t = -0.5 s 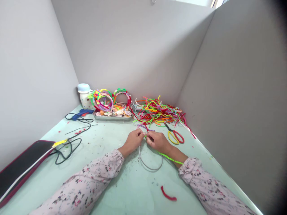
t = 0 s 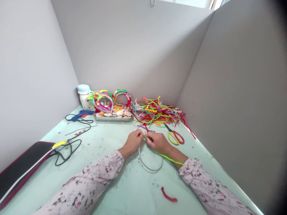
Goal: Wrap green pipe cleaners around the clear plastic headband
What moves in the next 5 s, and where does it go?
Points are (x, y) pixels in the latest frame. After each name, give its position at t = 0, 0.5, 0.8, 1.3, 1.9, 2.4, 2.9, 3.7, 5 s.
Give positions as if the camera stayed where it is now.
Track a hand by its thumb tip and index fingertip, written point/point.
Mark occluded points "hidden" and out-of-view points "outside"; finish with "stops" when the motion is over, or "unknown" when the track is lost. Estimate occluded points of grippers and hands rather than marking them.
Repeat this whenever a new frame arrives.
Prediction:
green pipe cleaners: (162, 155) (163, 155) (163, 156) (162, 156) (162, 156) (160, 153) (161, 153) (160, 151) (157, 150)
right hand: (148, 139)/(148, 141) (148, 140)/(147, 140) (148, 139)/(148, 141) (148, 139)/(148, 141) (148, 139)/(147, 140) (149, 137)/(147, 139) (148, 137)/(147, 138) (149, 137)/(148, 139) (149, 135)/(145, 132)

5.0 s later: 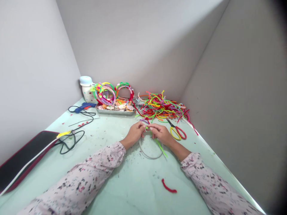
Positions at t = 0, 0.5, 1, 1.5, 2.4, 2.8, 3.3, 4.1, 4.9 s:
green pipe cleaners: (158, 143) (160, 142) (148, 126) (158, 120) (164, 122) (164, 126) (167, 132) (165, 124) (165, 123)
right hand: (151, 129)/(146, 126) (150, 128)/(146, 125) (151, 128)/(146, 123) (152, 126)/(149, 125) (151, 127)/(150, 123) (150, 129)/(149, 128) (149, 130)/(147, 127) (150, 127)/(150, 132) (151, 127)/(151, 130)

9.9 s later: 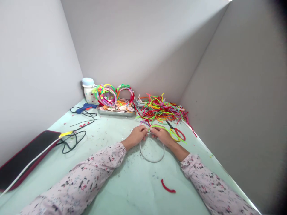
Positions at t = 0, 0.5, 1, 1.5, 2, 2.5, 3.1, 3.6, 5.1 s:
green pipe cleaners: (165, 129) (164, 126) (164, 128) (164, 128) (164, 128) (164, 128) (164, 129) (164, 128) (165, 137)

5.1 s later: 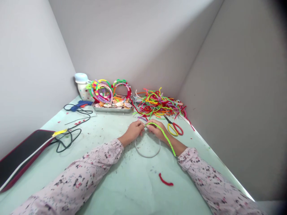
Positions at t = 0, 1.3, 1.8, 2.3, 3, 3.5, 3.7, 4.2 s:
green pipe cleaners: (163, 133) (161, 134) (160, 135) (159, 137) (159, 135) stops

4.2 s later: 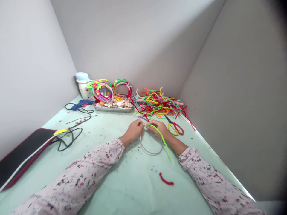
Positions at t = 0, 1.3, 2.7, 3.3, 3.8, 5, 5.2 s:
green pipe cleaners: (161, 135) (161, 135) (159, 137) (157, 138) (156, 141) stops

